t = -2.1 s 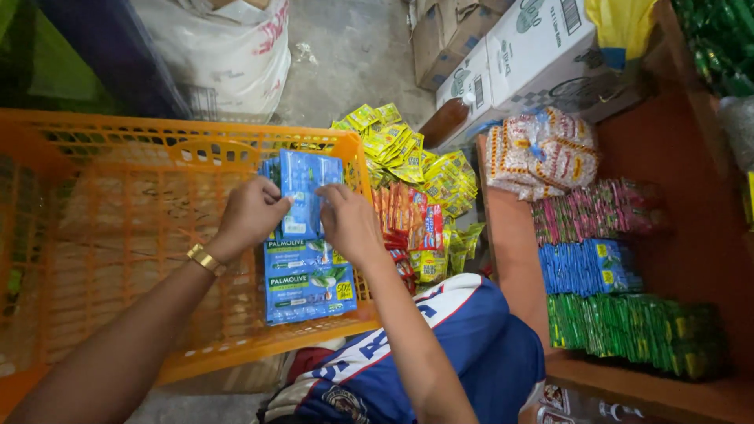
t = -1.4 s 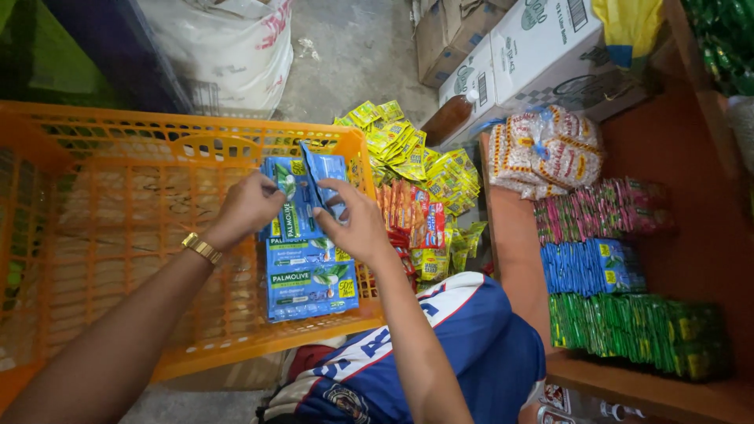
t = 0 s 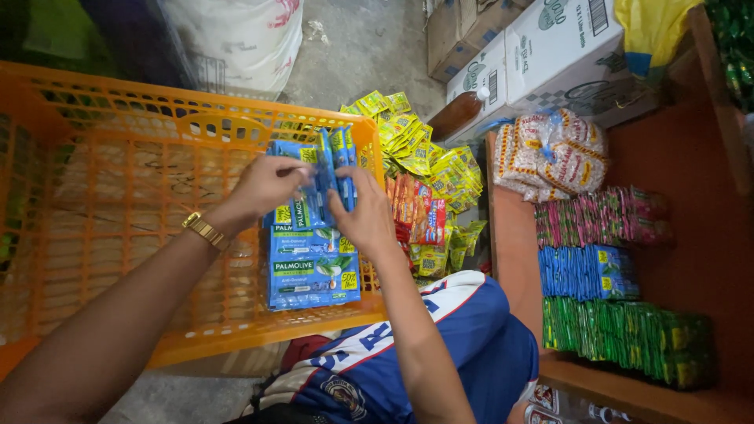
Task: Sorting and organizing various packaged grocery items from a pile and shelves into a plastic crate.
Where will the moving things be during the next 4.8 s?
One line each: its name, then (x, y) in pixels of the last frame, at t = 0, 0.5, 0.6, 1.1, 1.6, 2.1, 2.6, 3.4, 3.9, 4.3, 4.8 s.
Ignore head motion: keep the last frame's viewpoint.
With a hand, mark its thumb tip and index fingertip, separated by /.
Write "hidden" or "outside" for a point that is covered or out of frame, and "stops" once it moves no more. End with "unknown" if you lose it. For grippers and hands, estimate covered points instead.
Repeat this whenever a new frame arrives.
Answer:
bunch of blue Palmolive sachets: (333, 174) (332, 174) (330, 174) (335, 168) (342, 165) (325, 165) (326, 170) stops
left hand: (306, 172)/(314, 172) (289, 166)/(289, 168) (290, 160)/(296, 166) (306, 166)/(316, 170) (301, 169)/(304, 177) (312, 165)/(320, 176) (291, 177)/(287, 161) (319, 178)/(309, 183) (306, 177)/(287, 165) (312, 172)/(308, 181) (310, 167)/(302, 176)
right hand: (331, 193)/(340, 172) (337, 190)/(334, 166) (336, 190)/(331, 170) (332, 196)/(340, 161) (361, 183)/(360, 169) (321, 187)/(342, 158) (336, 184)/(336, 166) (328, 185)/(327, 170) (341, 182)/(344, 169) (338, 185)/(340, 172) (324, 200)/(317, 180)

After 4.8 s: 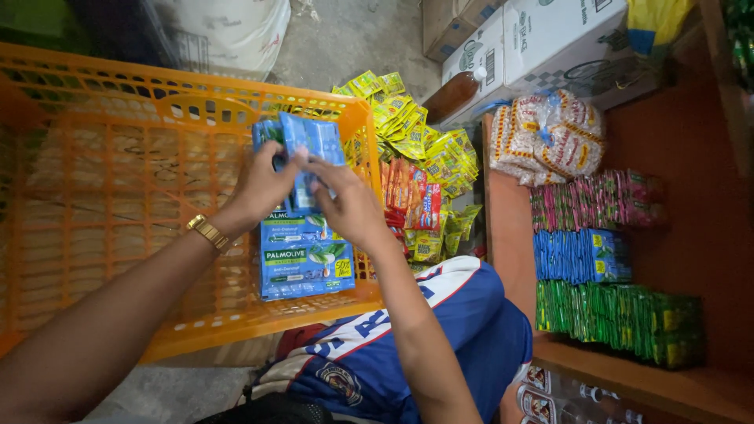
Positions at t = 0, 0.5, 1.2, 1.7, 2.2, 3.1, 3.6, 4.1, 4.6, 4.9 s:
bunch of blue Palmolive sachets: (312, 155) (320, 153) (331, 221) (568, 270) (621, 279) (630, 271) (638, 274) (619, 261) stops
left hand: (300, 150)/(292, 159) (298, 150)/(284, 141) (302, 171)/(304, 173) (497, 243)/(498, 236) (574, 247)/(567, 244) (575, 248)/(584, 247) (585, 257)/(593, 249) (552, 237)/(550, 240) (382, 166)/(392, 164) (275, 149)/(276, 143)
right hand: (315, 185)/(308, 164) (359, 158)/(380, 129) (353, 231)/(368, 196) (535, 289)/(546, 273) (595, 281)/(600, 286) (576, 285)/(585, 278) (575, 287)/(592, 283) (542, 273)/(547, 264) (498, 226)/(493, 219) (390, 173)/(384, 155)

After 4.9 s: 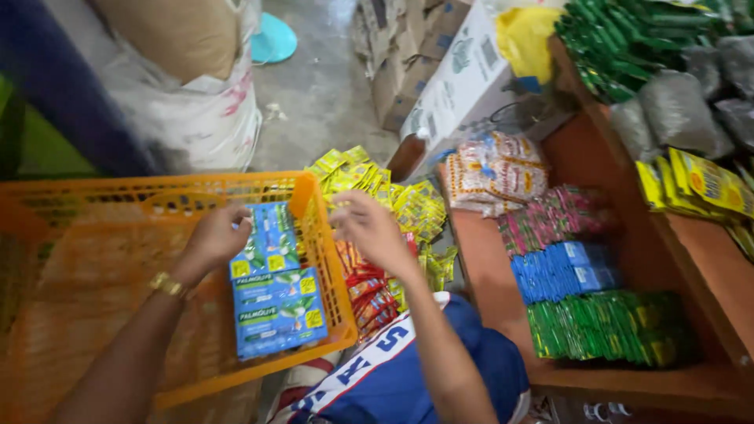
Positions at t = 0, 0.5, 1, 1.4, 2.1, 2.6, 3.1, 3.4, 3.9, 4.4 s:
bunch of blue Palmolive sachets: (264, 239) (266, 227) (268, 229) (268, 223) (268, 223) (277, 221) (276, 222) (276, 223) (274, 222) (270, 217)
left hand: (251, 218)/(252, 214) (245, 235)/(244, 237) (244, 229)/(240, 229) (257, 203)/(254, 218) (251, 210)/(244, 221) (251, 215)/(245, 223) (252, 212)/(247, 230) (259, 214)/(248, 225) (269, 218)/(261, 224) (267, 203)/(268, 201)
right hand: (341, 216)/(334, 204) (289, 221)/(300, 197) (289, 225)/(291, 207) (275, 221)/(287, 198) (267, 223)/(276, 213) (277, 232)/(286, 204) (277, 234)/(286, 205) (276, 234)/(284, 205) (275, 234)/(285, 205) (270, 243)/(282, 203)

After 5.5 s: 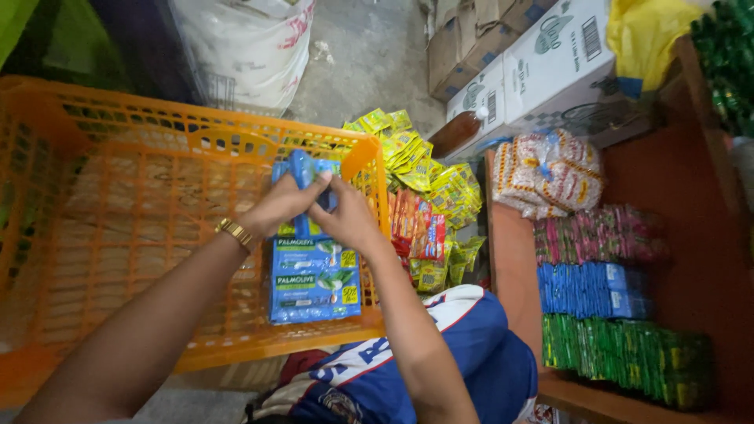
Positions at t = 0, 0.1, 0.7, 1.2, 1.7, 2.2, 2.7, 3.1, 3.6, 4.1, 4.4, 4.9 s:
bunch of blue Palmolive sachets: (305, 188) (301, 191) (331, 181) (349, 166) (363, 215) (397, 225) (482, 264) (629, 307) (627, 306) (650, 312) (647, 313) (639, 292)
left hand: (327, 177)/(326, 186) (324, 174)/(328, 182) (328, 169)/(313, 162) (335, 142)/(332, 142) (350, 172)/(351, 191) (383, 217)/(376, 213) (441, 269)/(442, 245) (593, 288)/(599, 274) (606, 285)/(606, 279) (607, 298)/(611, 287) (600, 305)/(615, 291) (568, 281)/(579, 280)
right hand: (310, 204)/(320, 183) (315, 197)/(319, 188) (356, 161)/(372, 143) (367, 160)/(366, 150) (391, 203)/(389, 191) (407, 261)/(412, 236) (492, 311)/(501, 284) (608, 330)/(594, 314) (615, 321)/(607, 314) (624, 338)/(635, 328) (615, 339)/(635, 332) (589, 324)/(602, 313)

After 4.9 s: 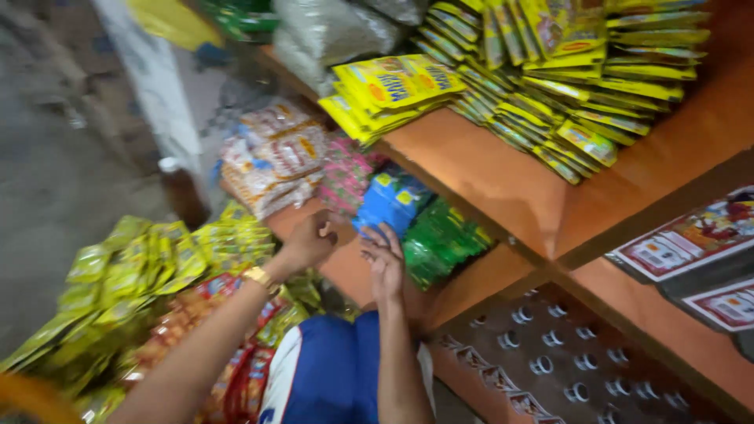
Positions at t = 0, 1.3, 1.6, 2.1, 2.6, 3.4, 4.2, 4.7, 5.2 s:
left hand: (330, 236)/(338, 223) outside outside outside outside outside outside outside outside
right hand: (376, 246)/(380, 223) outside/(30, 419) outside outside outside outside outside outside outside

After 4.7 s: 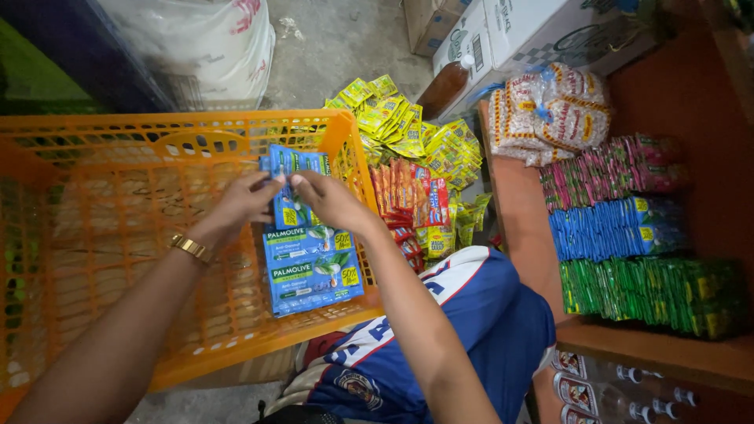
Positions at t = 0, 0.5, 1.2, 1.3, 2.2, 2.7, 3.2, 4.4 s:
bunch of blue Palmolive sachets: (298, 186) (294, 181) (292, 182) (293, 180) (299, 188) (300, 182) (302, 164) (653, 248)
left hand: (278, 178)/(286, 185) (268, 180)/(273, 185) (274, 170)/(279, 174) (272, 171)/(278, 172) (298, 193)/(288, 179) (283, 179)/(272, 163) (262, 176)/(264, 165) (605, 224)/(603, 224)
right hand: (293, 184)/(291, 179) (293, 200)/(303, 159) (280, 211)/(298, 156) (287, 209)/(301, 156) (306, 187)/(295, 171) (318, 159)/(328, 139) (343, 202)/(362, 169) (647, 266)/(650, 263)

